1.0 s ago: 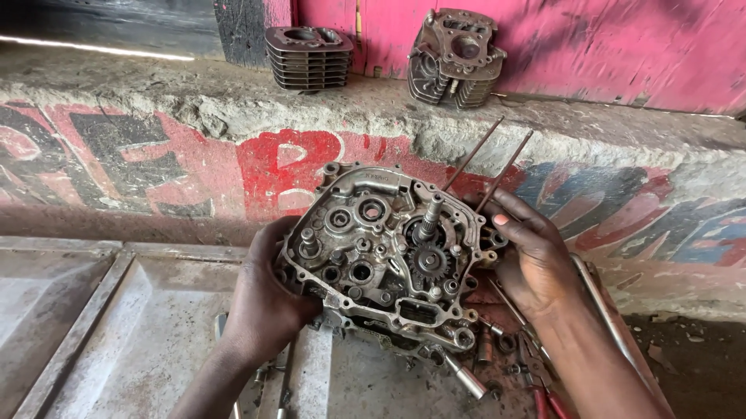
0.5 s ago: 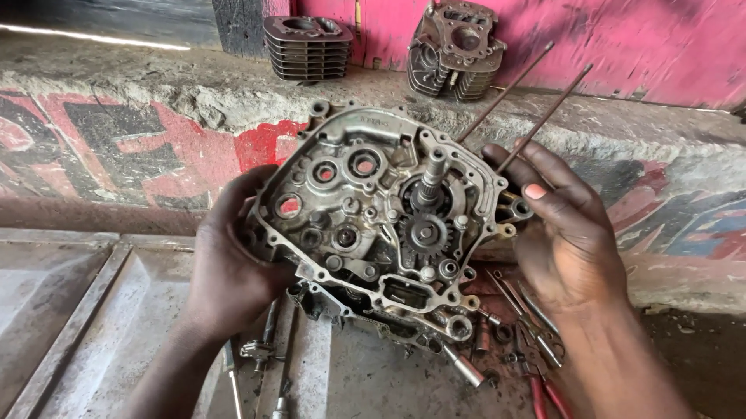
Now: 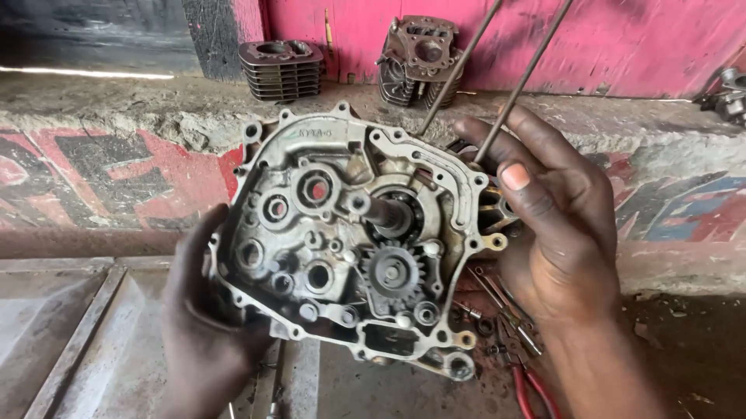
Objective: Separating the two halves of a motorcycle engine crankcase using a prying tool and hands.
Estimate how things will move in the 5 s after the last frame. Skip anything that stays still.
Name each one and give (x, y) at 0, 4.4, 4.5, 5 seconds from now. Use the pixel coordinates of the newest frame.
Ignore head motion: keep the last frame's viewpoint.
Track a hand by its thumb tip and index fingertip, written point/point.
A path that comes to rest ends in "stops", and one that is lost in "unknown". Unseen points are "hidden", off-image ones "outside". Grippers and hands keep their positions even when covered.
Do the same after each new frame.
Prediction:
silver crankcase half with crankshaft and connecting rod: (352, 236) (407, 360) (396, 359) (378, 357)
left hand: (287, 310)/(226, 214) (387, 406)/(343, 352) (374, 405)/(338, 360) (339, 399)/(339, 357)
right hand: (507, 172)/(510, 170) (465, 233)/(461, 247) (461, 237)/(462, 251) (455, 252)/(467, 271)

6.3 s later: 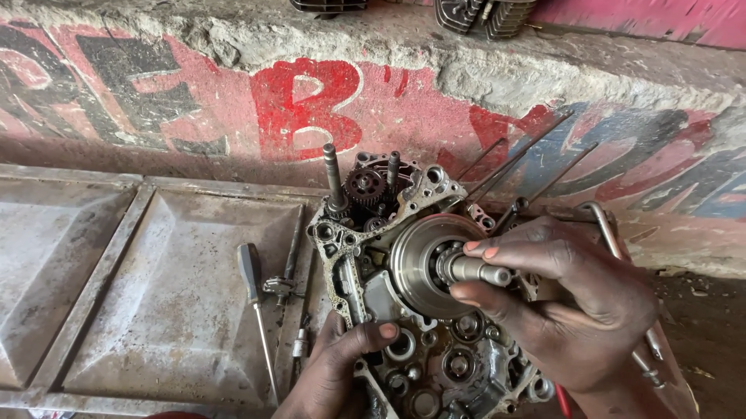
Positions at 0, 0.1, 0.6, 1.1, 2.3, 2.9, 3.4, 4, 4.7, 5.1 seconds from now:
silver crankcase half with crankshaft and connecting rod: (429, 305) (428, 303) (424, 304) (417, 300) (410, 290) (406, 291) (406, 289) (412, 289) stops
left hand: (393, 324)/(387, 289) (392, 326)/(386, 293) (389, 328)/(388, 293) (379, 328)/(382, 291) (391, 327)/(348, 288) (396, 333)/(361, 274) (390, 324)/(360, 285) (393, 318)/(370, 280) (401, 318)/(369, 286) (392, 324)/(395, 287)
right hand: (459, 280)/(478, 262) (456, 287)/(476, 265) (471, 281)/(464, 251) (537, 201)/(519, 222) (507, 216)/(457, 214) (501, 223)/(476, 231) (493, 219)/(472, 232) (486, 216)/(456, 212) (480, 217)/(460, 234) (502, 205)/(461, 198)

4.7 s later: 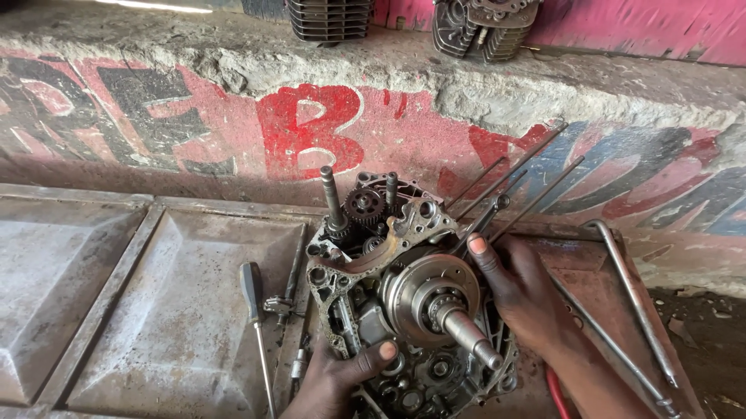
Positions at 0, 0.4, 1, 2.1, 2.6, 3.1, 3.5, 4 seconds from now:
silver crankcase half with crankshaft and connecting rod: (410, 314) (413, 312) (380, 293) (224, 140) (248, 160) (249, 171) stops
oily crankcase half with transmission gears and shafts: (375, 223) (375, 223) (375, 223) (375, 223) (375, 223) (375, 223) (375, 223) (395, 245)
left hand: (394, 341)/(367, 307) (385, 347)/(391, 308) (312, 311)/(332, 274) (194, 147)/(221, 148) (206, 160)/(243, 182) (208, 171)/(215, 189) (280, 165)/(305, 176) (312, 189)/(331, 202)
right hand: (474, 239)/(457, 255) (495, 228)/(456, 219) (557, 224)/(493, 190) (287, 100)/(293, 86) (283, 123)/(287, 104) (283, 138)/(281, 113) (393, 159)/(404, 139) (448, 248)/(486, 236)

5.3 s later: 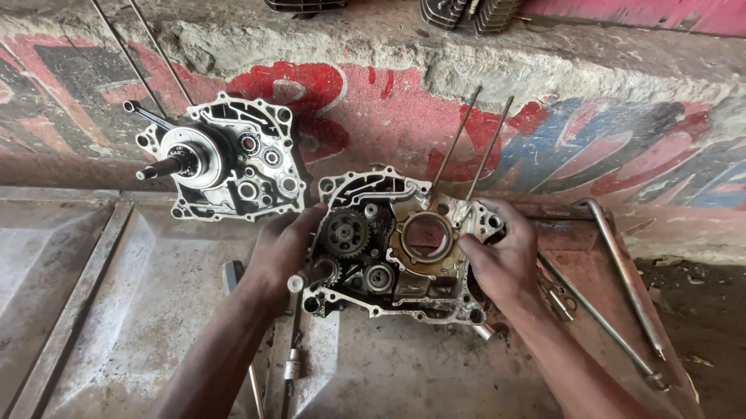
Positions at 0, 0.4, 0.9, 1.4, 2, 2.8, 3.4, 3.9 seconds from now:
oily crankcase half with transmission gears and shafts: (399, 247) (381, 248) (379, 249) (370, 241) stops
left hand: (344, 208)/(339, 228) (327, 187)/(315, 211) (340, 221)/(325, 205) (317, 209)/(303, 213) (347, 202)/(331, 212) (341, 196)/(335, 199) (328, 204)/(340, 206) (327, 204)/(340, 204)
right hand: (469, 242)/(471, 200) (455, 228)/(452, 181) (456, 213)/(454, 180) (380, 292)/(388, 256) (378, 276)/(402, 258) (376, 276)/(407, 260) (381, 278)/(401, 259) (383, 281)/(392, 240)

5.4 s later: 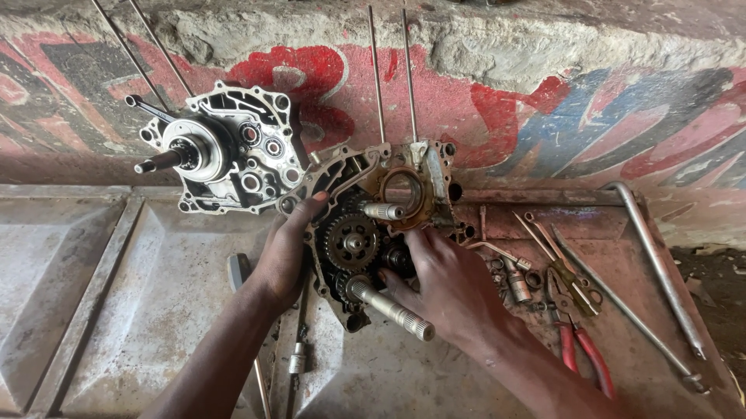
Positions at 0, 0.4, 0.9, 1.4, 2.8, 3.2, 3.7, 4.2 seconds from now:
left hand: (322, 195)/(335, 201) (323, 195)/(340, 196) (323, 194)/(343, 197) (323, 193)/(348, 199) (355, 174)/(346, 198) (325, 194)/(352, 199) (351, 178)/(344, 199) (362, 170)/(346, 196)
right hand: (382, 274)/(405, 240) (385, 269)/(402, 239) (383, 269)/(414, 267) (384, 269)/(414, 264) (382, 271)/(417, 254) (389, 275)/(406, 244) stops

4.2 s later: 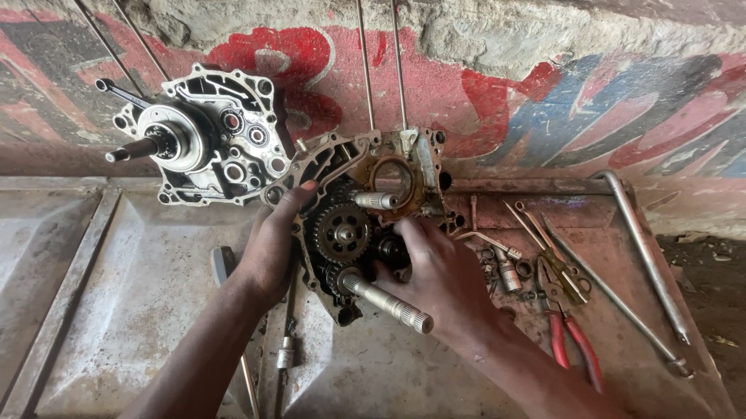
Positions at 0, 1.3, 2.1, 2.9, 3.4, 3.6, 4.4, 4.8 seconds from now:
left hand: (347, 156)/(331, 185) (339, 168)/(335, 186) (335, 176)/(337, 187) (330, 183)/(339, 190) (325, 187)/(339, 192) (325, 188)/(340, 191) (312, 181)/(340, 188) (312, 180)/(340, 193)
right hand: (373, 267)/(398, 239) (380, 260)/(410, 249) (377, 260)/(407, 245) (379, 258)/(404, 238) (379, 260)/(403, 238) (380, 265)/(399, 241) (378, 260)/(404, 233) (375, 258)/(411, 241)

